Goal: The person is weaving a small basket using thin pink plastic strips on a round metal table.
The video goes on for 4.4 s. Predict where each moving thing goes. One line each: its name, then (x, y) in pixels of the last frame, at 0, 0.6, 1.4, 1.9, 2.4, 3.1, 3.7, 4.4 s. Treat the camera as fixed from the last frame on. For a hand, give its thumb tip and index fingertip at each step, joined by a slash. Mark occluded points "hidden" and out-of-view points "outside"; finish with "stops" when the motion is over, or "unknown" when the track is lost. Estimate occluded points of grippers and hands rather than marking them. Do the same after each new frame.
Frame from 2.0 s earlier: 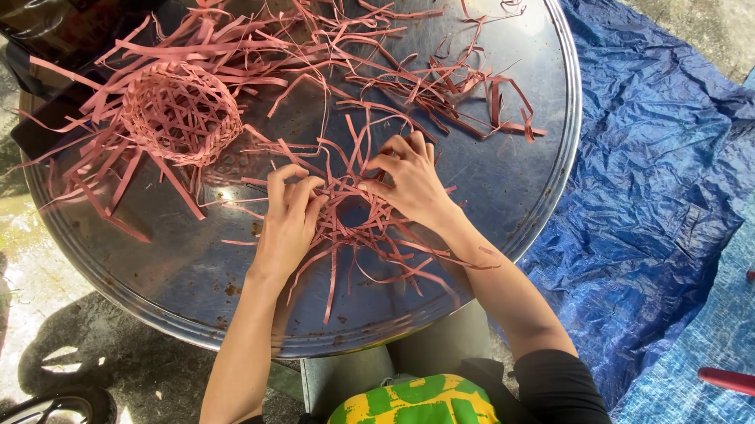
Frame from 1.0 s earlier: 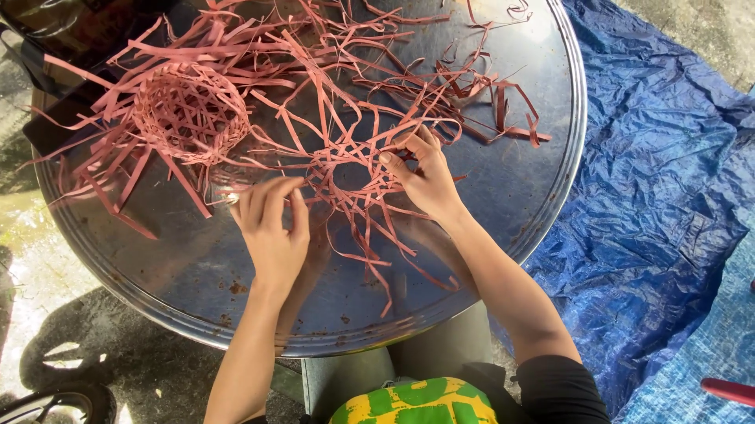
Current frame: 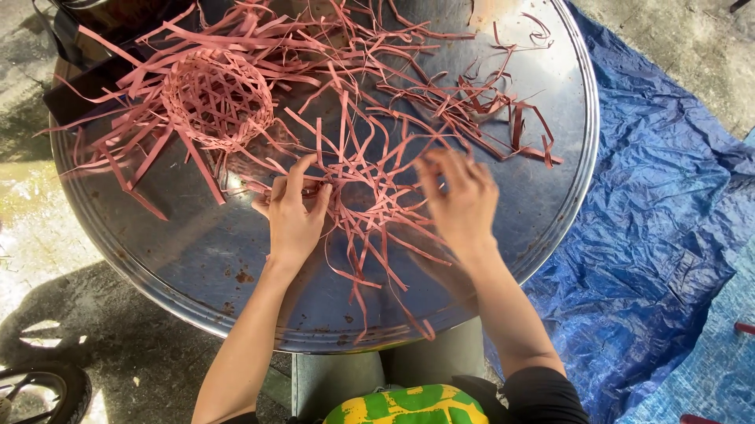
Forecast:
partly woven pink basket base with loose spokes: (357, 196) (376, 218) (380, 228) (370, 230) (365, 230) (360, 230) (357, 230) (364, 216)
left hand: (327, 188)/(317, 162) (346, 202)/(341, 178) (375, 216)/(363, 187) (353, 210)/(354, 189) (344, 202)/(350, 189) (336, 199)/(344, 190) (340, 204)/(342, 192) (261, 184)/(237, 172)
right hand: (418, 163)/(426, 165) (388, 181)/(386, 179) (385, 181)/(383, 188) (381, 185)/(383, 194) (390, 189)/(385, 198) (386, 190)/(385, 195) (377, 190)/(362, 195) (391, 175)/(382, 175)

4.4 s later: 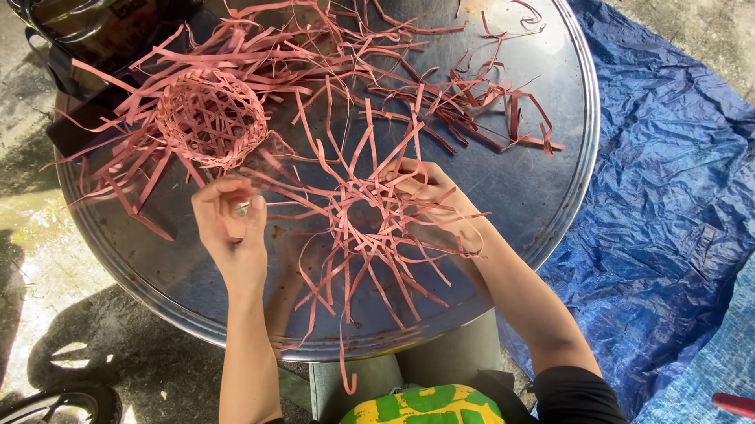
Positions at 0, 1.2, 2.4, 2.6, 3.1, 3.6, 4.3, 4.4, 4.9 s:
partly woven pink basket base with loose spokes: (365, 217) (397, 238) (399, 242) (400, 242) (401, 241) (395, 256) (389, 252) stops
left hand: (259, 195)/(234, 185) (359, 223)/(371, 206) (368, 235)/(365, 225) (367, 224)/(362, 224) (360, 218)/(360, 219) (363, 245)/(362, 219) (362, 223)/(369, 221) (360, 223)/(365, 221) (358, 224)/(363, 224)
right hand: (388, 174)/(379, 175) (392, 185)/(383, 195) (394, 184)/(387, 193) (394, 184)/(388, 197) (388, 181)/(383, 188) (386, 204)/(386, 206) (400, 216)/(399, 216) (402, 215)/(399, 212) (407, 212)/(399, 208)

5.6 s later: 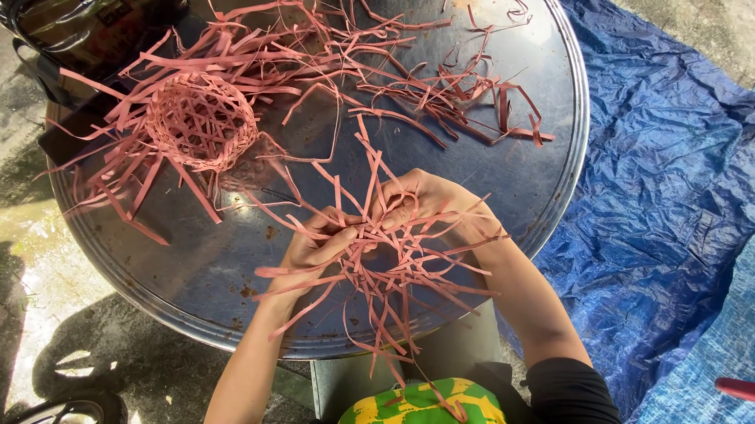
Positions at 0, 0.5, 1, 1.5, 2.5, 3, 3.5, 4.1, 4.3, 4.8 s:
partly woven pink basket base with loose spokes: (380, 254) (388, 249) (389, 247) (391, 242) (364, 215) (316, 177) (357, 182) (344, 176) (292, 172) (328, 175)
left hand: (354, 232)/(354, 228) (345, 240)/(362, 222) (336, 251)/(345, 236) (341, 242)/(354, 221) (319, 222)/(328, 206) (274, 204)/(283, 188) (327, 204)/(326, 184) (305, 206)/(307, 189) (251, 196)/(260, 178) (296, 196)/(306, 182)
right hand: (380, 231)/(374, 222) (387, 220)/(387, 214) (388, 217)/(386, 210) (389, 209)/(387, 202) (397, 159)/(381, 157) (417, 155)/(424, 153) (370, 170)/(401, 175) (389, 160)/(395, 136) (456, 152)/(470, 125) (373, 189)/(373, 170)

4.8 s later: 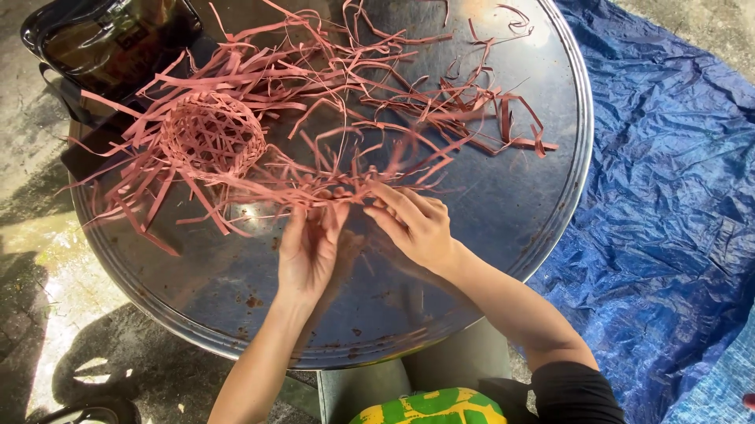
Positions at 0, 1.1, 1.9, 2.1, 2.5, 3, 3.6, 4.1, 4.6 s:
partly woven pink basket base with loose spokes: (329, 193) (363, 199) (252, 203) (217, 213) (199, 188) (144, 228) (174, 217) (221, 201) (352, 204)
single long pink plastic strip: (336, 165) (336, 165) (336, 165) (336, 165) (336, 165) (336, 165) (348, 166) (461, 136) (415, 131)
left hand: (299, 213)/(309, 199) (374, 218)/(384, 210) (253, 226)/(239, 235) (209, 246)/(206, 259) (176, 233)/(172, 248) (105, 285)/(111, 291) (100, 281)/(98, 279) (183, 243)/(186, 256) (323, 198)/(318, 199)
right hand: (373, 207)/(372, 189) (382, 208)/(370, 214) (401, 248)/(393, 247) (478, 125)/(474, 120) (415, 135)/(421, 130) (432, 126)/(431, 112) (354, 164)/(352, 160) (459, 105)/(457, 109) (425, 164)/(404, 166)

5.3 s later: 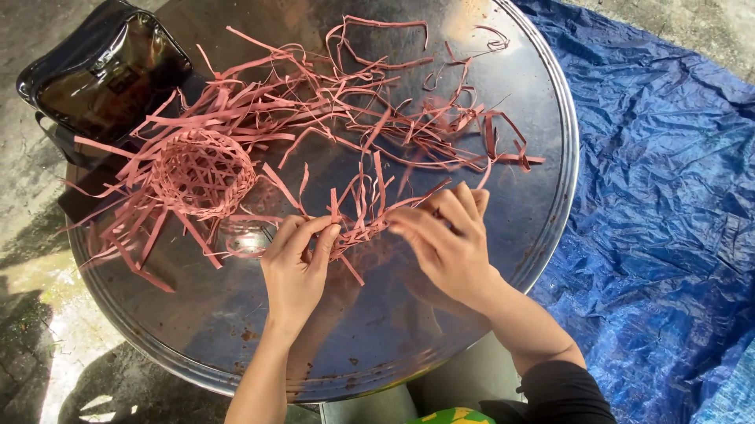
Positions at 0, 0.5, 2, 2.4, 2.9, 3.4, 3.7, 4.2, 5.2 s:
partly woven pink basket base with loose spokes: (352, 231) (362, 231) (352, 224) (346, 224) (349, 219) (349, 221) (344, 222) (334, 233) (336, 233)
left hand: (333, 224)/(332, 221) (350, 231)/(353, 226) (339, 243)/(353, 219) (346, 238)/(323, 212) (327, 236)/(312, 205) (319, 256)/(325, 239) (344, 246)/(352, 241) (350, 246)/(337, 246) (348, 257)/(357, 269)
right hand: (397, 221)/(389, 218) (389, 217)/(384, 207) (373, 224)/(369, 227) (365, 228)/(361, 224) (369, 211)/(367, 209) (387, 202)/(380, 198) (376, 211)/(372, 208) (351, 237)/(350, 236) (358, 243)/(372, 210)

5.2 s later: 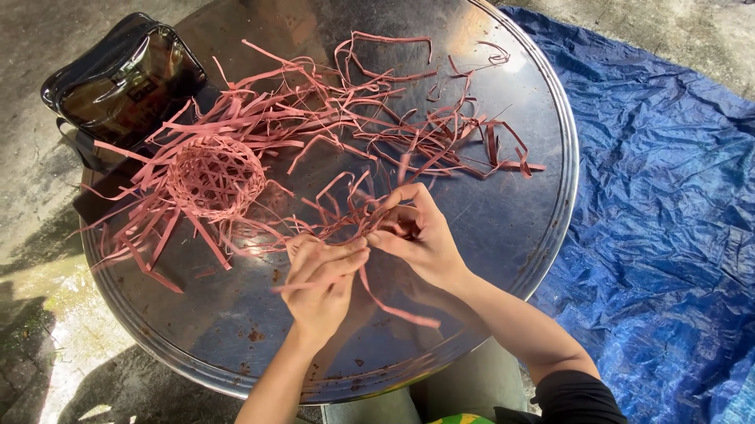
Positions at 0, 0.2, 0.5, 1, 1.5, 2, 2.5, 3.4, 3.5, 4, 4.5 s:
partly woven pink basket base with loose spokes: (348, 227) (347, 222) (350, 224) (338, 225) (350, 230) (356, 229) (356, 230) (368, 218) (368, 219) (372, 237) (369, 241)
left hand: (360, 250)/(368, 261) (354, 245)/(358, 253) (367, 267)/(377, 264) (359, 256)/(376, 256) (335, 246)/(338, 217) (332, 232)/(339, 214) (358, 242)/(348, 238) (361, 241)/(366, 224) (359, 241)/(368, 226) (373, 252)/(370, 247) (371, 255)/(363, 246)
right hand: (369, 238)/(382, 207) (396, 238)/(387, 232) (381, 243)/(365, 244) (381, 233)/(354, 237) (362, 231)/(368, 232) (375, 222)/(381, 226) (375, 219)/(383, 220) (384, 214)/(390, 217) (384, 215)/(392, 217) (391, 228)/(399, 230) (381, 230)/(382, 202)

